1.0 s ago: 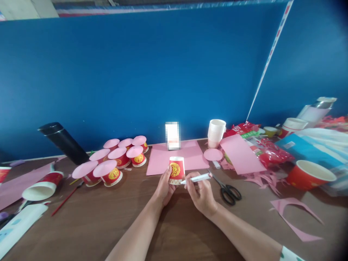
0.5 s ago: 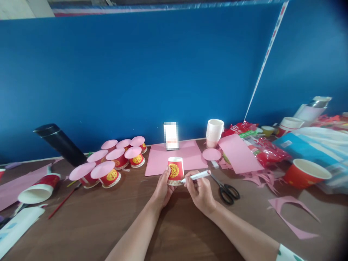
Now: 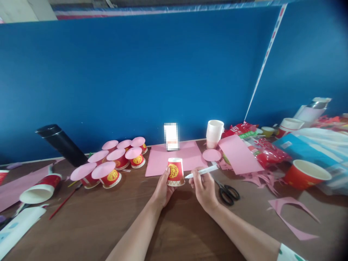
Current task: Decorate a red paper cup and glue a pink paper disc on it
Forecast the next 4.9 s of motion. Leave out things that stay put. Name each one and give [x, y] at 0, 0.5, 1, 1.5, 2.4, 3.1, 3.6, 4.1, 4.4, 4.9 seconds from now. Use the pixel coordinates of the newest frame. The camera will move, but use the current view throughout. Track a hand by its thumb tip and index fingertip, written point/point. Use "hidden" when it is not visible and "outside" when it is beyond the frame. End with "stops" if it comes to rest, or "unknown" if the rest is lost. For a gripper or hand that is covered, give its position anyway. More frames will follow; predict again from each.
red paper cup with gold emblem: [176, 172] [173, 168] [185, 168] [185, 176] [179, 181] [176, 177] [174, 175] [174, 177] [177, 179] [179, 177]
white glue pen: [202, 171] [198, 173] [202, 175] [203, 173] [196, 180] [196, 178] [192, 180] [196, 179] [204, 172] [204, 167]
left hand: [170, 168]/[176, 169] [164, 166]/[175, 164] [184, 178]/[179, 164] [181, 177]/[174, 166] [186, 182]/[175, 167] [167, 171]/[163, 163] [165, 172]/[163, 163] [166, 173]/[163, 163] [179, 179]/[171, 163] [156, 167]/[162, 164]
right hand: [195, 171]/[193, 176] [192, 169]/[190, 164] [195, 169]/[192, 163] [198, 167]/[194, 163] [191, 173]/[186, 167] [187, 175]/[187, 166] [182, 185]/[185, 168] [184, 182]/[188, 166] [187, 176]/[199, 157] [199, 173]/[192, 162]

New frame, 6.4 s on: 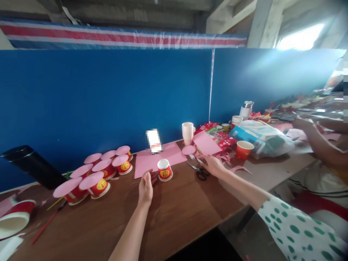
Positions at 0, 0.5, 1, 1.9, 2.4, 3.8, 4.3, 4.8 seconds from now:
white glue pen: [200, 159] [203, 162] [206, 166] stops
pink paper disc: [189, 150] [188, 150] [182, 152] [171, 157] stops
small pink paper strip: hidden hidden hidden hidden hidden [166, 182] [154, 178] [151, 172]
left hand: [149, 171]/[153, 170] [148, 172]/[153, 170] [149, 172]/[153, 170] [149, 171]/[154, 170] [149, 172]/[154, 170] [172, 186]/[168, 176] [159, 176]/[160, 173] [151, 171]/[152, 170]
right hand: [202, 162]/[202, 160] [192, 156]/[191, 153] unknown

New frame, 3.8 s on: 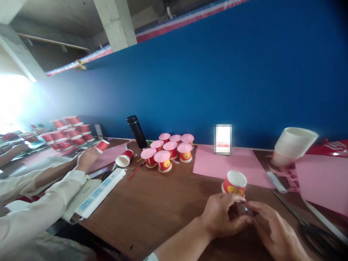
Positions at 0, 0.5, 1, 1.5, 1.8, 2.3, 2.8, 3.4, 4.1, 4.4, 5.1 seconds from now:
white glue pen: [325, 221] [325, 221] [325, 221] [325, 221] [330, 223] [234, 192] [234, 200] [237, 203] [239, 202] [237, 200] [249, 201]
small pink paper strip: [244, 210] [224, 190] [218, 178] [215, 177] [216, 176] [215, 179] [214, 179] [221, 184] [223, 184] [223, 186] [235, 193]
left hand: [254, 224]/[247, 201] [232, 193]/[233, 189] [220, 179]/[219, 176] [218, 177]/[214, 174] [215, 176]/[215, 172] [214, 175]/[216, 175] [213, 175]/[214, 174] [223, 182]/[222, 185] [224, 184]/[223, 185] [222, 182]/[224, 182] [232, 191]/[230, 188]
right hand: [253, 216]/[249, 201] [269, 200]/[263, 192] [325, 213]/[339, 222] [340, 219]/outside [336, 220]/[340, 223] [245, 202]/[238, 199] [239, 207]/[233, 200] [241, 207]/[234, 199] [243, 207]/[237, 201] [243, 206]/[237, 200] [244, 198]/[243, 192]

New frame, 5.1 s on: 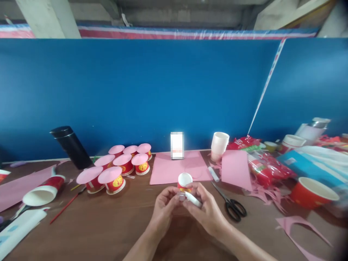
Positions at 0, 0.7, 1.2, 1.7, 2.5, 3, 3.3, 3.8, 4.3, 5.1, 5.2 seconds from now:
white glue pen: [192, 199] [214, 163] [213, 169] [210, 170] [191, 195] [194, 200] [195, 199] [193, 193] [197, 185] [224, 169] [225, 171]
short translucent white tube: [214, 174] [214, 174] [214, 174] [204, 183] [184, 203] [172, 190] [178, 200] [185, 214] [183, 203] [217, 178] [219, 181]
left hand: [178, 195]/[177, 192] [179, 197]/[182, 193] [177, 195]/[181, 193] [176, 195]/[181, 193] [181, 202]/[182, 194] [168, 188]/[169, 184] [178, 198]/[176, 191] [185, 212]/[187, 209] [181, 205]/[182, 198] [182, 198]/[182, 188] [183, 200]/[184, 190]
right hand: [187, 198]/[187, 193] [212, 165]/[212, 161] [212, 169]/[214, 165] [209, 169]/[210, 166] [184, 198]/[184, 195] [187, 201]/[186, 201] [189, 202]/[186, 199] [194, 199]/[189, 197] [196, 198]/[191, 198] [219, 181]/[218, 178] [220, 182]/[221, 180]

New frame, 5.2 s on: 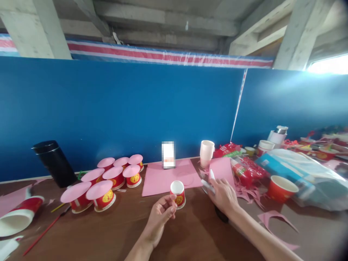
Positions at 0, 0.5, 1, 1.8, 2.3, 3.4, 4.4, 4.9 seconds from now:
red paper cup with gold emblem: [177, 194] [177, 194] [177, 194] [168, 202] [167, 200] [169, 201] stops
white glue pen: [213, 176] [203, 176] [185, 186] [183, 188] [186, 194] [184, 183] stops
left hand: [176, 206]/[176, 197] [175, 202]/[168, 190] [176, 205]/[168, 189] [175, 205]/[165, 188] [172, 202]/[163, 187] [172, 204]/[165, 187] stops
right hand: [209, 186]/[210, 185] [202, 187]/[198, 182] [188, 202]/[179, 194] [186, 205]/[178, 195] [182, 210]/[181, 193] [187, 197]/[181, 188] stops

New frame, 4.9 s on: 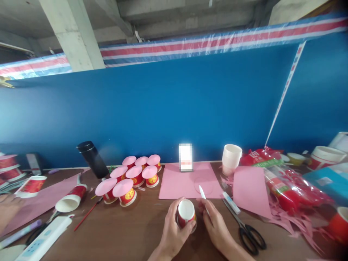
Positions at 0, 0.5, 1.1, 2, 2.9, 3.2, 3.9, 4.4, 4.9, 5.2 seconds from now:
white glue pen: [203, 194] [203, 193] [202, 195] [203, 197] [205, 199] [205, 201] stops

